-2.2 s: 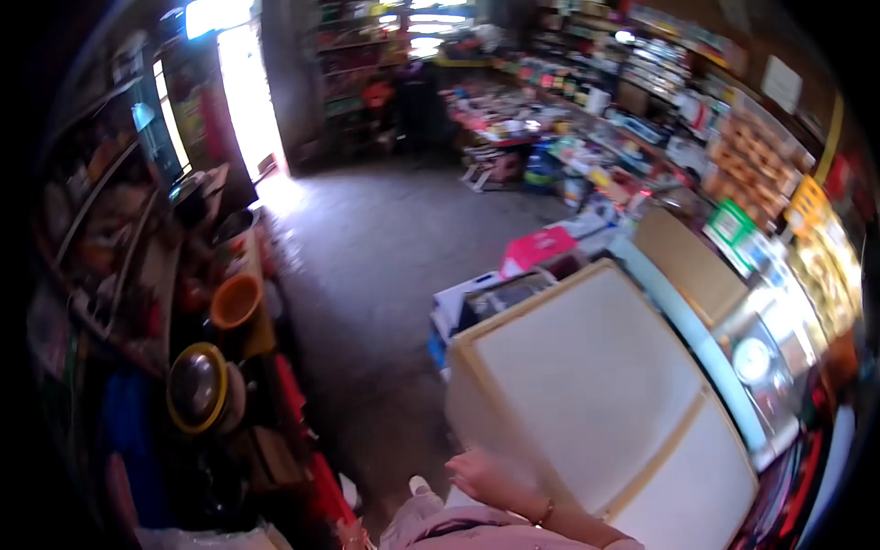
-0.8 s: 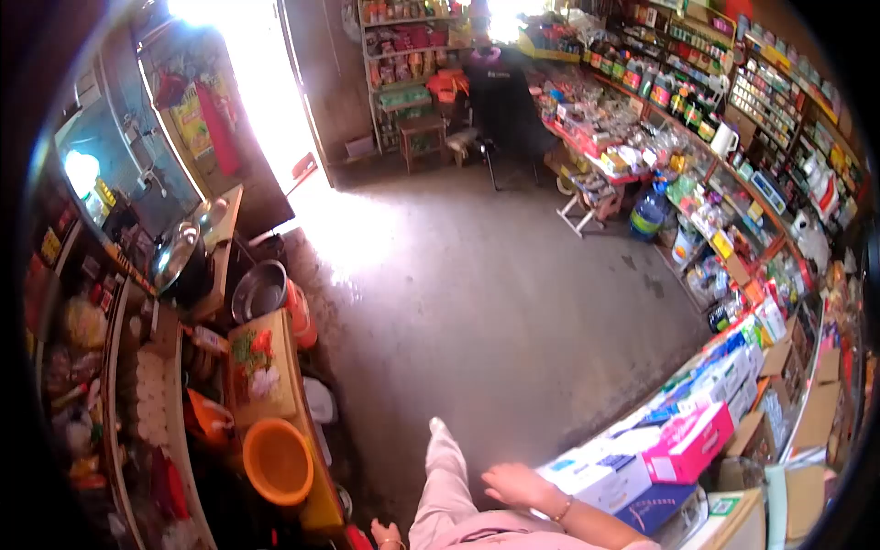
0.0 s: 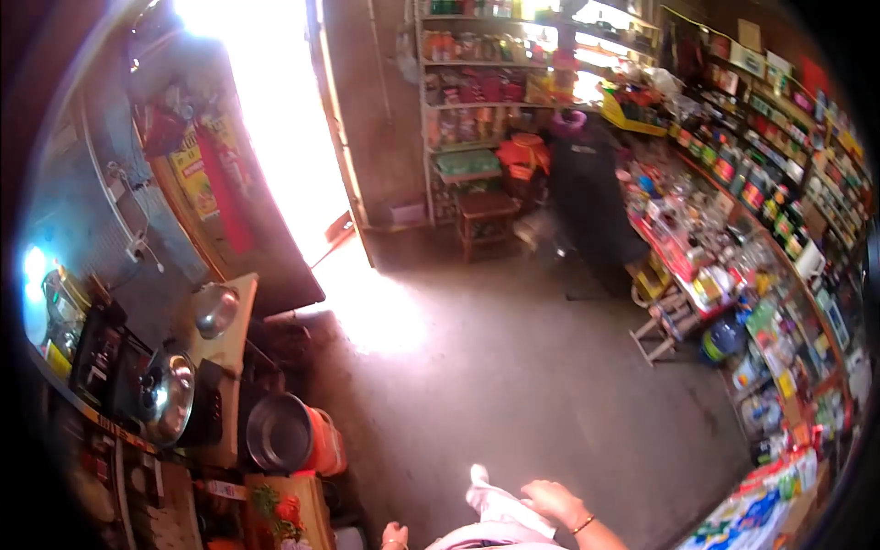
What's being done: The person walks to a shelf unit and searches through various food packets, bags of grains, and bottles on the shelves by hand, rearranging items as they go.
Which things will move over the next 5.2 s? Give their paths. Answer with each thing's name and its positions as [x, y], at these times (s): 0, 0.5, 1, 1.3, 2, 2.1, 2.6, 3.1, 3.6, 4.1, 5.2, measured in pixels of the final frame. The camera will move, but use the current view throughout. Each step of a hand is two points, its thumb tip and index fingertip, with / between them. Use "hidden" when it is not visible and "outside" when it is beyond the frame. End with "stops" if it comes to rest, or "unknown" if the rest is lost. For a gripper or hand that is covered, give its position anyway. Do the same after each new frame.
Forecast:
wooden door leaf with red poster and snack rack: [341, 137] [341, 137] [341, 137] [341, 137] [341, 123] [354, 112] [365, 116] [361, 122] [362, 125] [352, 128] hidden
wooden door leaf with yellow poster and red cloth: [227, 179] [227, 179] [227, 179] [227, 179] [227, 179] [227, 179] [227, 179] [227, 179] [227, 179] [227, 179] [231, 199]
left hand: [401, 525]/[398, 522] [366, 408]/[358, 409] [330, 221]/[317, 221] [336, 147]/[322, 148] [359, 123]/[344, 120] [366, 118]/[351, 115] [375, 124]/[375, 126] [361, 209]/[363, 214] [374, 209]/[377, 211] [382, 212]/[383, 215] [386, 282]/[389, 283]
right hand: [521, 502]/[525, 496] [433, 329]/[436, 327] [423, 233]/[428, 235] [434, 202]/[437, 205] [384, 169]/[383, 170] [375, 162]/[373, 163] [386, 136]/[383, 134] [396, 137]/[396, 137] [397, 148]/[397, 149] [361, 178]/[356, 182] [266, 206]/[263, 200]

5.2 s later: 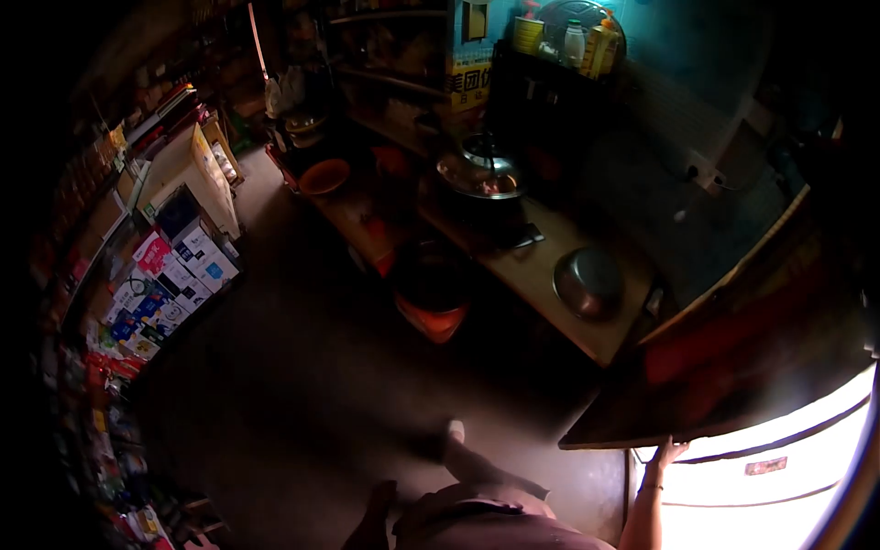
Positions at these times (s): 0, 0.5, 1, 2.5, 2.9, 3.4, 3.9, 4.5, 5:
wooden door leaf with yellow poster and red cloth: [729, 371] [711, 328] [675, 287] [584, 183] stops
left hand: [394, 482]/[396, 485] [393, 379]/[393, 387] [349, 369]/[350, 374] [247, 258]/[249, 262] [236, 258]/[238, 262] [239, 208]/[241, 212] [245, 199]/[245, 202] [258, 158]/[259, 162] [271, 152]/[272, 153]
right hand: [670, 433]/[689, 434] [646, 408]/[658, 414] [623, 381]/[626, 381] [327, 221]/[331, 226] [329, 226]/[331, 228] [294, 191]/[297, 195] [300, 167]/[303, 169] [309, 129]/[308, 133] [305, 133]/[305, 135]

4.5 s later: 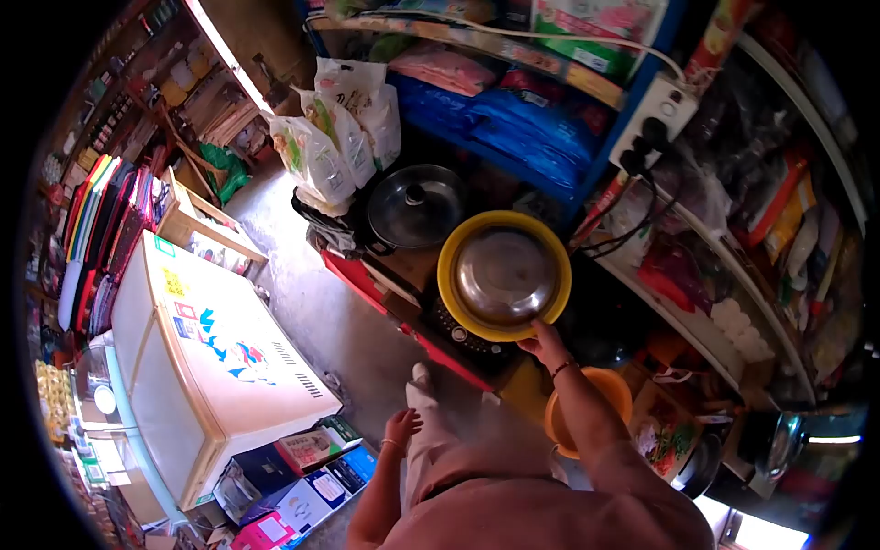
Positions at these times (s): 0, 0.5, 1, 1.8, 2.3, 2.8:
left hand: [411, 409]/[415, 409] [408, 350]/[407, 349] [449, 293]/[453, 289] [455, 311]/[455, 308] [437, 292]/[442, 300] [450, 295]/[454, 298]
right hand: [531, 318]/[524, 323] [522, 328]/[516, 327] [521, 320]/[513, 317] [537, 321]/[528, 323] [536, 319]/[536, 323] [516, 337]/[506, 344]

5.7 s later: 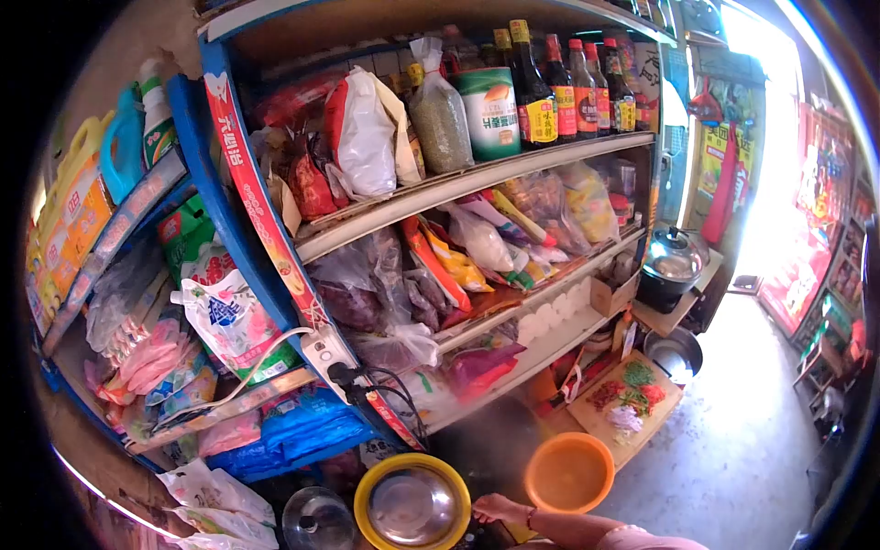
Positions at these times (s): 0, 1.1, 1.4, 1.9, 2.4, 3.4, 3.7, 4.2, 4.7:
orange-red food packet: [430, 264] [438, 263] [437, 257] [443, 251] [446, 245] [473, 228] stops
clear bag of white grains: [480, 241] [480, 241] [480, 241] [487, 233] [489, 232] [513, 217] [486, 226] [473, 231] [477, 233]
left hand: outside/[383, 548] [463, 279]/[432, 254] [457, 252]/[420, 240] [448, 232]/[439, 224] [452, 240]/[440, 230] [512, 247]/[497, 220] [509, 228]/[487, 212] [500, 229]/[485, 198] [500, 199]/[483, 198]
right hand: [473, 502]/[476, 511] [501, 284]/[505, 268] [496, 276]/[498, 275] [489, 268]/[488, 268] [485, 277]/[480, 266] [523, 269]/[517, 251] [538, 235]/[537, 215] [526, 230]/[529, 224] [528, 219]/[532, 223]

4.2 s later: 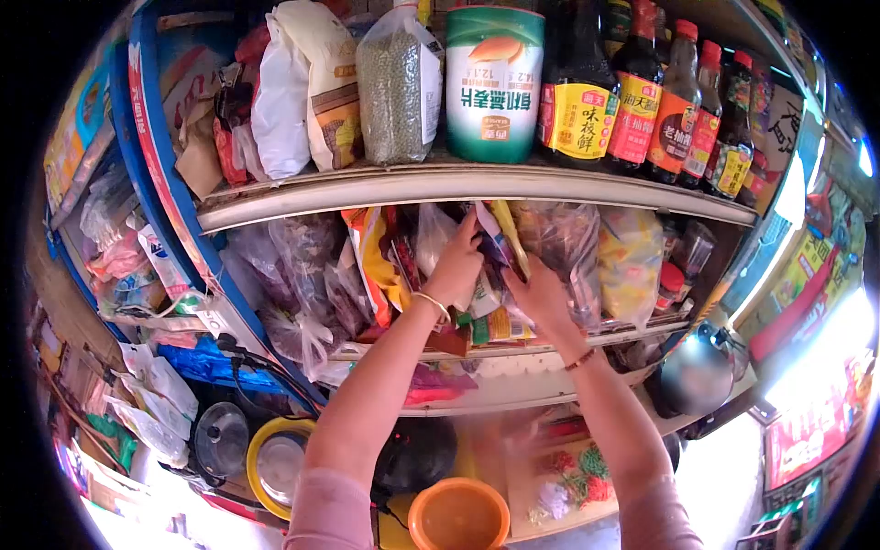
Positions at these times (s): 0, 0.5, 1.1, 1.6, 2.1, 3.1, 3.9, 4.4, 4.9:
purple and white food packet: [495, 239] [490, 244] [477, 235] [478, 234] [518, 255] [526, 229] stops
yellow-green packet with red edge: [512, 236] [510, 232] [511, 238] [508, 241] [539, 233] stops
clear bag of brown dried spices: [567, 254] [567, 254] [567, 254] [567, 254] [560, 240] [585, 251] [592, 246] [600, 258] [608, 256]
left hand: [477, 254]/[475, 203] [486, 215]/[473, 204] [498, 252]/[489, 259] [501, 272]/[493, 273] [509, 245]/[510, 223] [594, 213]/[591, 194] [598, 216]/[574, 180] [599, 235]/[576, 190] [598, 239]/[574, 189]
right hand: [510, 270]/[524, 263] [525, 255]/[531, 261] [528, 269]/[530, 271] [512, 288]/[523, 273] [565, 288]/[601, 259] [568, 297]/[597, 286] [569, 289]/[586, 288] [639, 295]/[663, 279] [625, 277]/[657, 274]

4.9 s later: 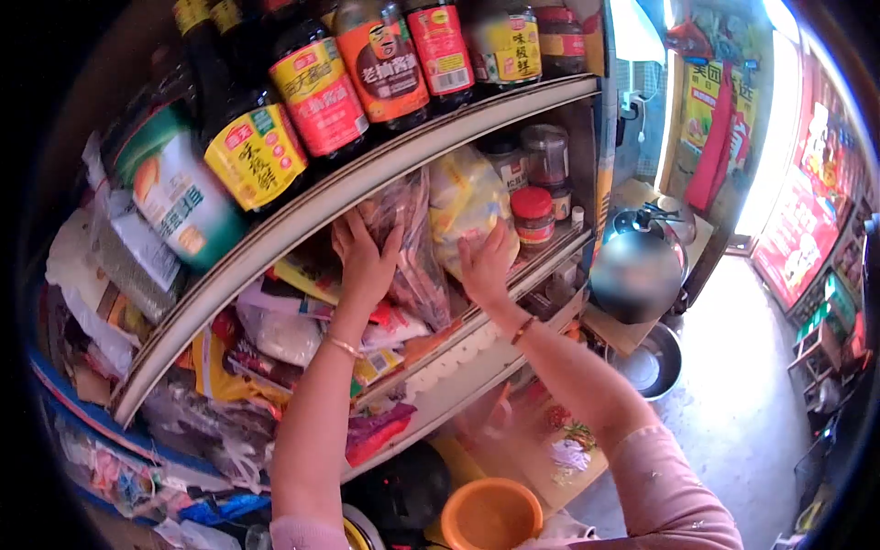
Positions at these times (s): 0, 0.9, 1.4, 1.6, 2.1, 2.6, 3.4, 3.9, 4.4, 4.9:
purple and white food packet: [282, 302] [285, 299] [287, 306] [287, 306] [297, 280] [291, 285] [292, 284] [300, 279] [296, 289] [286, 302]
yellow-green packet with red edge: [307, 280] [301, 278] [316, 291] [310, 286] [315, 253] [311, 248] [312, 248] [316, 249] [313, 252] [303, 269]
clear bag of brown dried spices: [408, 247] [371, 247] stops
left hand: [399, 231]/[344, 199] [337, 349]/[329, 331] [350, 348]/[354, 336] [349, 354]/[350, 344] [340, 332]/[340, 328] [372, 335]/[371, 315] [370, 333]/[377, 317] [394, 348]/[395, 324] [385, 344]/[382, 328] [340, 362]/[328, 343]
right hand: [467, 240]/[502, 216] [333, 307]/[351, 299] [394, 330]/[393, 310] [342, 322]/[341, 286] [333, 276]/[340, 276] [323, 260]/[328, 259] [327, 262]/[331, 263] [335, 272]/[341, 273] [337, 279]/[334, 271] [333, 292]/[329, 288]

